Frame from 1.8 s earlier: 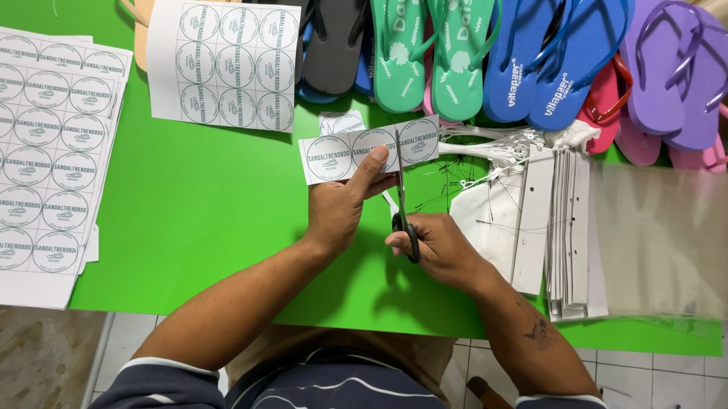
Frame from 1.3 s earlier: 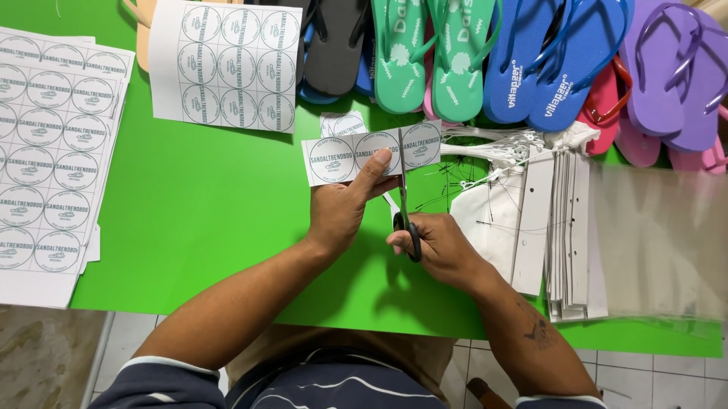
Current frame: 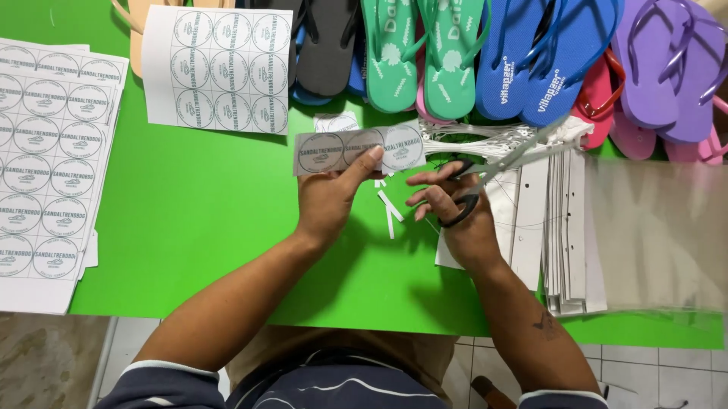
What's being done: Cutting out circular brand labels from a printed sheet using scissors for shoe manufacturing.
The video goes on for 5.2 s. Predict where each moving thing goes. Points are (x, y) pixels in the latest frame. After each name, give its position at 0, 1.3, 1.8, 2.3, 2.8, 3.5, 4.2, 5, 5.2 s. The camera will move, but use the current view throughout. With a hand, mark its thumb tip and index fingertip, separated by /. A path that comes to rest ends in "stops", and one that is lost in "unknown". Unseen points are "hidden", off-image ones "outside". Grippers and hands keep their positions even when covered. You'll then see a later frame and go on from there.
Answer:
black-handled scissors: (487, 176) (537, 174) (499, 167) (494, 168) (508, 177) (520, 174) (478, 174) (402, 205) (401, 205)
printed label strip: (359, 151) (399, 236) (394, 233) stops
square label with round logo: hidden (448, 162) (396, 164) (374, 137) (410, 178) (413, 180) (386, 153) (374, 146) (374, 145)
left hand: (383, 149)/(372, 140) (405, 268)/(362, 263) (396, 164)/(386, 166) (371, 139)/(360, 153) (409, 185)/(398, 188) (410, 190)/(399, 192) (396, 163)/(388, 169) (387, 151)/(383, 157) (387, 149)/(383, 157)
right hand: (432, 187)/(441, 177) (468, 161)/(495, 161) (433, 174)/(450, 170) (433, 175)/(450, 169) (436, 175)/(465, 170) (452, 170)/(473, 168) (443, 188)/(423, 183) (383, 230)/(386, 251) (382, 229)/(386, 254)

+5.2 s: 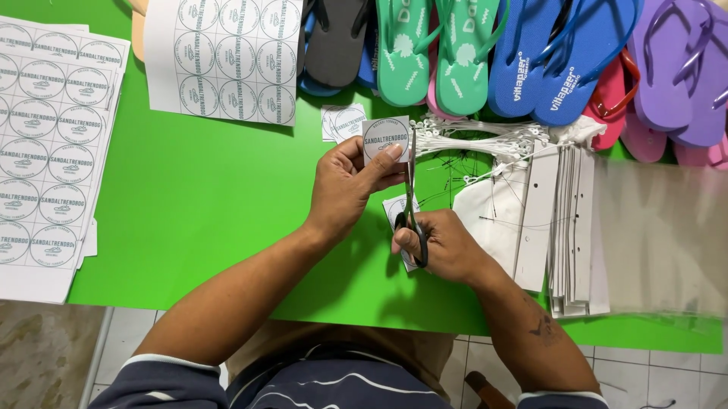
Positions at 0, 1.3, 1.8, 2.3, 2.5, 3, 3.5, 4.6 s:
black-handled scissors: (411, 202) (409, 202) (436, 191) (516, 186) (512, 185) (519, 182) (517, 181) (513, 181)
square label with round logo: (386, 140) (386, 141) (380, 135) (408, 174) (418, 188) (425, 178) (423, 180) (353, 120)
left hand: (400, 144)/(394, 152) (400, 145)/(393, 152) (395, 140)/(390, 147) (421, 185)/(418, 188) (427, 201)/(421, 203) (388, 136)/(406, 159) (422, 180)/(412, 174) (356, 113)/(345, 118)
right hand: (391, 226)/(393, 251) (389, 225)/(395, 253) (415, 207)/(407, 235) (438, 182)/(467, 172) (436, 183)/(464, 172) (444, 176)/(472, 168) (440, 177)/(469, 168) (438, 185)/(459, 173)

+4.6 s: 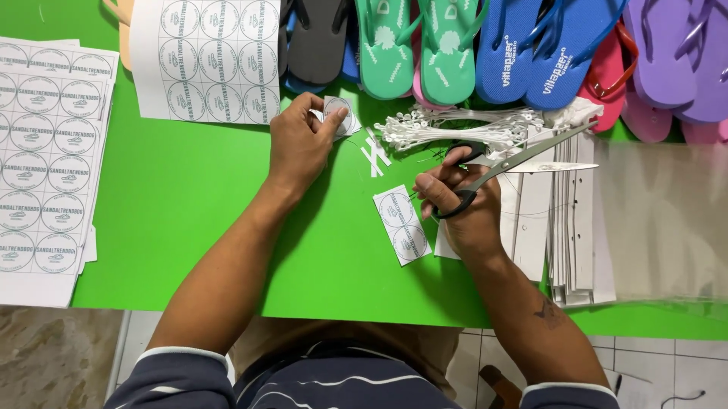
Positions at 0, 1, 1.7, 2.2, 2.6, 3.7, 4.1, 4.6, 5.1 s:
black-handled scissors: (498, 168) (523, 161) (520, 161) (500, 163) (504, 166) (501, 166) (499, 167) (504, 160) (398, 197)
printed label strip: (402, 225) (400, 226) (388, 172) (392, 154) (393, 154) (360, 125) (389, 149) (386, 140) (338, 96)
left hand: (340, 108)/(331, 114) (413, 213)/(382, 177) (404, 189)/(386, 139) (399, 164)/(385, 146) (390, 153)/(384, 152) (362, 128)/(356, 126) (392, 154)/(383, 150) (377, 140)/(371, 145) (327, 106)/(325, 115)
right hand: (422, 176)/(444, 164) (448, 156)/(467, 154) (459, 151)/(463, 153) (431, 164)/(459, 150) (435, 160)/(466, 149) (432, 163)/(444, 149) (427, 168)/(453, 145) (438, 160)/(449, 147) (387, 221)/(372, 235)

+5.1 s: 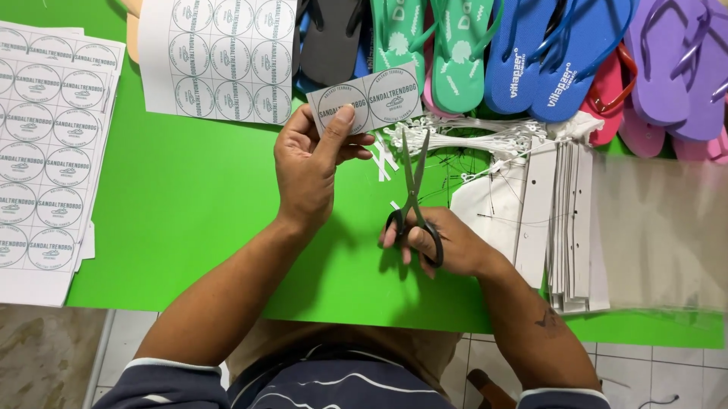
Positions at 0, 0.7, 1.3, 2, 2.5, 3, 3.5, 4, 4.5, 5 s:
printed label strip: (365, 101) (398, 143) (400, 145) (399, 144) (397, 143) (394, 141) (385, 144) (388, 145) stops
left hand: (348, 110)/(345, 119) (384, 142)/(379, 145) (389, 144)/(381, 149) (387, 143)/(379, 152) (384, 142)/(377, 149) (383, 141)/(376, 145) (382, 135)/(376, 143) (381, 135)/(373, 147) stops
right hand: (403, 226)/(382, 239) (392, 228)/(393, 245) (390, 230)/(397, 248) (389, 229)/(397, 248) (387, 227)/(397, 248) (387, 227)/(401, 250) (384, 229)/(399, 252) stops

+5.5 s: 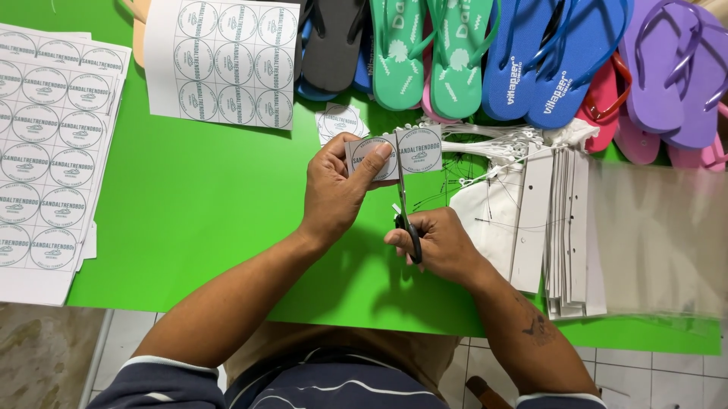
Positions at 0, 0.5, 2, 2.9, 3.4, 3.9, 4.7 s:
black-handled scissors: (404, 207) (393, 216) (466, 167) (419, 202) (409, 204) stops
printed label strip: (392, 153) (354, 130) (387, 220) stops
square label with round logo: hidden hidden (413, 175) (384, 154) stops
left hand: (385, 146)/(376, 156) (350, 122)/(334, 118) (409, 173)/(400, 175) (393, 150)/(377, 156) (388, 146)/(374, 153) stops
right hand: (383, 232)/(399, 255) (377, 243)/(398, 258) (431, 183)/(456, 173) (399, 228)/(390, 237) (390, 236)/(394, 247) stops

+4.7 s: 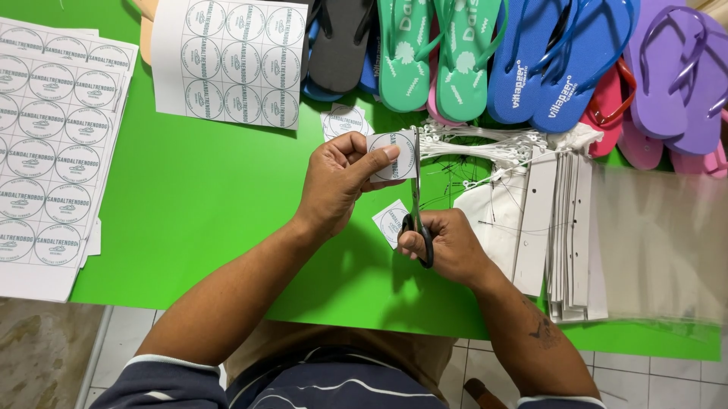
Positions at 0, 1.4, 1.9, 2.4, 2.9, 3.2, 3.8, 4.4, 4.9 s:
black-handled scissors: (416, 204) (503, 193) (494, 189) (465, 188) (415, 208) stops
square label with round logo: (391, 156) (407, 177) (402, 183) (402, 152) (392, 142) stops
left hand: (394, 150)/(377, 157) (414, 172)/(400, 174) (418, 173)/(411, 165) (406, 161)/(392, 167) (392, 148)/(374, 160) stops
right hand: (392, 234)/(402, 252) (441, 187)/(458, 176) (424, 196)/(454, 180) (448, 205)/(408, 199) (399, 236)/(391, 252) (395, 232)/(394, 254) stops

